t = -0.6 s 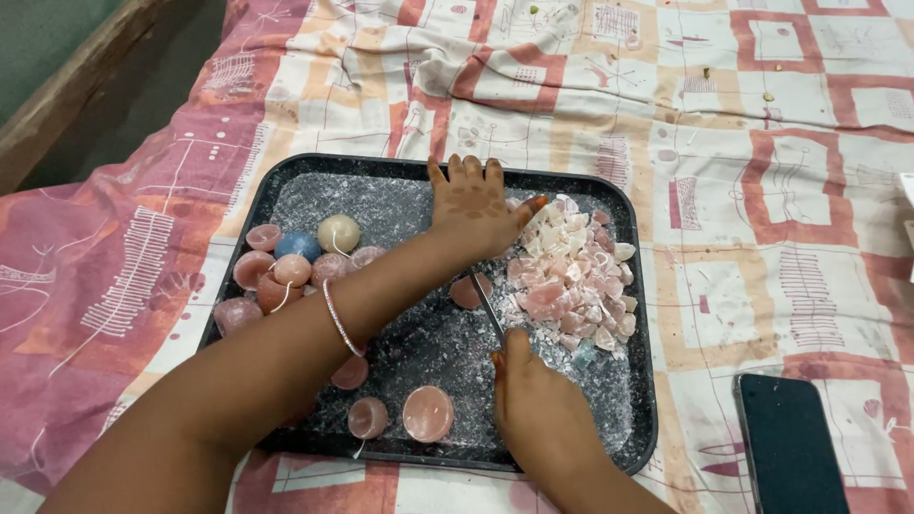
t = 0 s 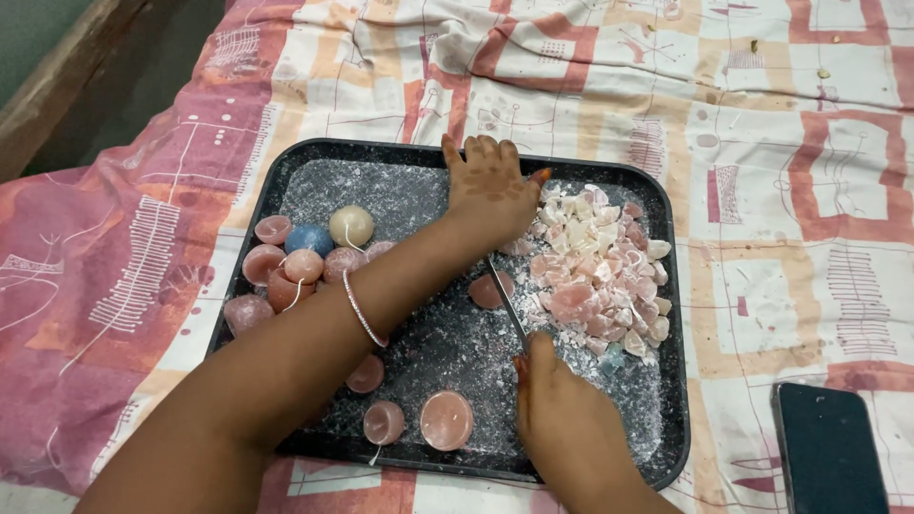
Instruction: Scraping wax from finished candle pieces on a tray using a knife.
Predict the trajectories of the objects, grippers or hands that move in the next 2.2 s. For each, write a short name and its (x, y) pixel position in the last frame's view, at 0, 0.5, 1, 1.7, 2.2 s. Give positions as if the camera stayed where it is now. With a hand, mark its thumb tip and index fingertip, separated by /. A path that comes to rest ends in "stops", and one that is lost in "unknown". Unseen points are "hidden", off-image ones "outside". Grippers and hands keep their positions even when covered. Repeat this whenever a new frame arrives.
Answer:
left hand: (545, 170)/(503, 143) (554, 179)/(503, 148) (567, 166)/(508, 163) (546, 167)/(510, 173) (553, 164)/(507, 183)
right hand: (520, 370)/(535, 350) (520, 372)/(539, 369) (518, 378)/(536, 372) (517, 378)/(527, 367) (517, 378)/(524, 362)

